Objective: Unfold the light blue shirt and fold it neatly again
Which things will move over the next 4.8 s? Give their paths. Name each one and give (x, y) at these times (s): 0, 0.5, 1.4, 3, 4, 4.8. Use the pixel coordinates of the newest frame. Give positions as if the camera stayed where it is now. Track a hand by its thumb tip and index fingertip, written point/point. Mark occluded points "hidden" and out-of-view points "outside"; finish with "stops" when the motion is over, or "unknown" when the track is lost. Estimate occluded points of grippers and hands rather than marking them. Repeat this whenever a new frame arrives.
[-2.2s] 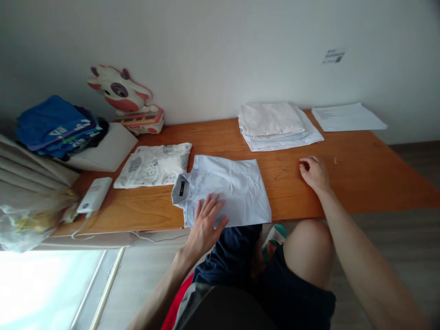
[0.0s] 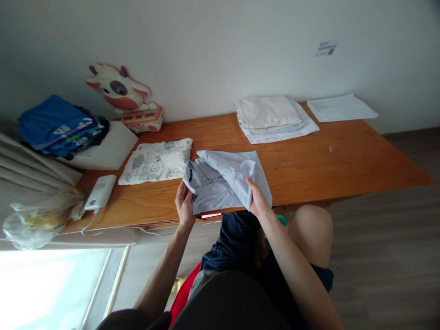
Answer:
light blue button-up shirt: (228, 182) (228, 182) (228, 182) (241, 228) (251, 207) (243, 207)
left hand: (193, 187)/(187, 177) (189, 186)/(188, 179) (189, 186)/(183, 177) (248, 162)/(263, 152) (200, 186)/(198, 168) (176, 170)/(184, 167)

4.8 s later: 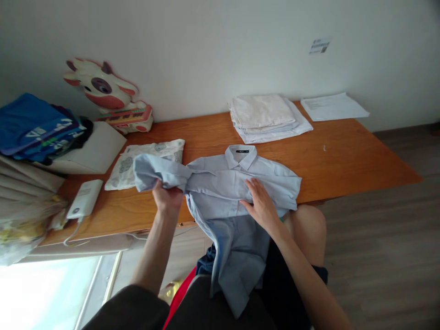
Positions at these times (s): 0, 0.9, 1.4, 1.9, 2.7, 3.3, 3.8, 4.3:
light blue button-up shirt: (237, 211) (229, 216) (233, 214) (239, 215) (244, 219) (247, 207) (247, 209) (246, 206)
left hand: (167, 173)/(176, 170) (187, 220)/(207, 201) (195, 227)/(185, 216) (196, 243)/(200, 240) (254, 206)/(256, 190) (268, 259)/(270, 259) unknown
right hand: (244, 201)/(246, 180) (267, 186)/(263, 179) (275, 228)/(278, 221) unknown

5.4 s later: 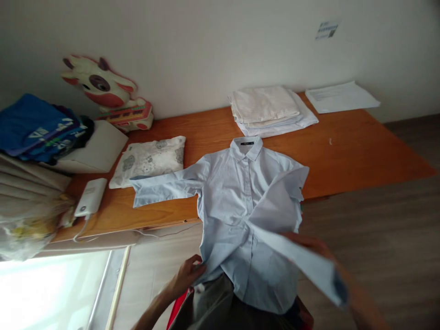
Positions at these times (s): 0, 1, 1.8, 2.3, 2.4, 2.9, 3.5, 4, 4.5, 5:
light blue button-up shirt: (247, 215) (250, 221) (249, 217) (250, 217) (250, 216) (252, 220) (253, 219) (252, 214) (252, 214) (256, 211)
left hand: (206, 263)/(204, 263) (286, 153)/(283, 160) (277, 162)/(283, 156) (276, 161)/(280, 151) (276, 160)/(284, 149) (306, 174)/(306, 175) (304, 170)/(304, 170) (180, 213)/(183, 216) (143, 186)/(137, 191) (225, 252)/(243, 259)
right hand: (287, 262)/(280, 250) (286, 309)/(285, 284) (295, 289)/(291, 280) (296, 291)/(292, 290) (295, 287)/(292, 280) (304, 292)/(298, 282) (306, 291)/(298, 294) (279, 248)/(270, 243) (246, 243)/(236, 246) (259, 228)/(251, 218)

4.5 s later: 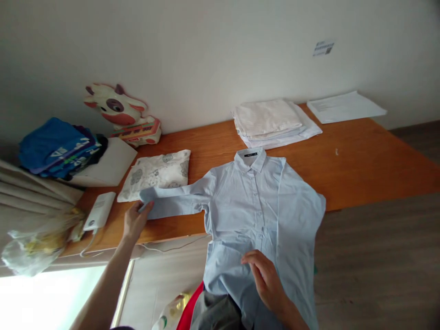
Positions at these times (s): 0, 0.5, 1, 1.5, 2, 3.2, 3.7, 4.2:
left hand: (149, 201)/(143, 205) (229, 274)/(249, 282) (212, 234)/(219, 224) (207, 223)/(204, 211) (205, 219)/(203, 212) (195, 246)/(193, 242) (213, 272)/(215, 263) (207, 269)/(203, 255)
right hand: (251, 263)/(241, 266) (265, 247)/(256, 234) (267, 278)/(262, 262) (251, 283)/(248, 283) (232, 180)/(232, 176) (215, 179)/(216, 166) (239, 281)/(241, 268) outside/(224, 317)

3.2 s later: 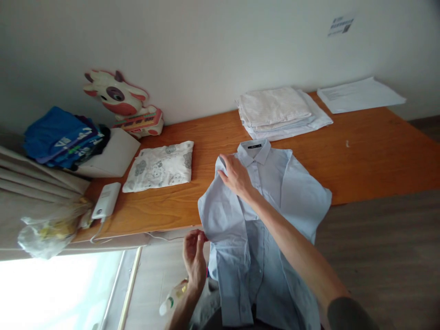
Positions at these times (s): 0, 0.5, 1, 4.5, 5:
left hand: (200, 235)/(198, 232) (217, 260)/(219, 252) (212, 257)/(207, 244) (213, 283)/(216, 280) (210, 279)/(212, 295)
right hand: (220, 170)/(221, 157) (243, 269)/(244, 258) (237, 315)/(227, 301) (191, 188)/(192, 184) (214, 163)/(210, 167)

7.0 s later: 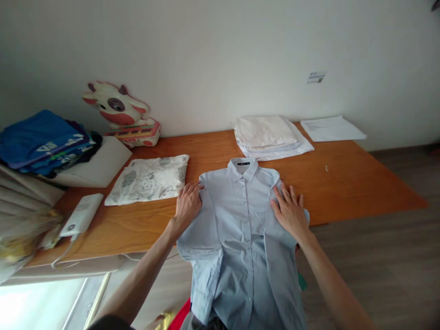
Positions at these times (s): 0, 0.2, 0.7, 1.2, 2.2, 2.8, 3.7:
light blue button-up shirt: (245, 237) (245, 235) (245, 235) (245, 234) (244, 236) (245, 235) (259, 246)
left hand: (197, 193)/(204, 188) (207, 192)/(209, 185) (215, 194)/(210, 180) (215, 192)/(211, 178) (207, 276)/(206, 273) (202, 315)/(197, 308) (226, 314)/(227, 294)
right hand: (274, 201)/(274, 186) (273, 197)/(273, 181) (279, 193)/(288, 179) (268, 199)/(268, 183) (191, 197)/(192, 195) (179, 196)/(190, 203) (251, 205)/(241, 190)

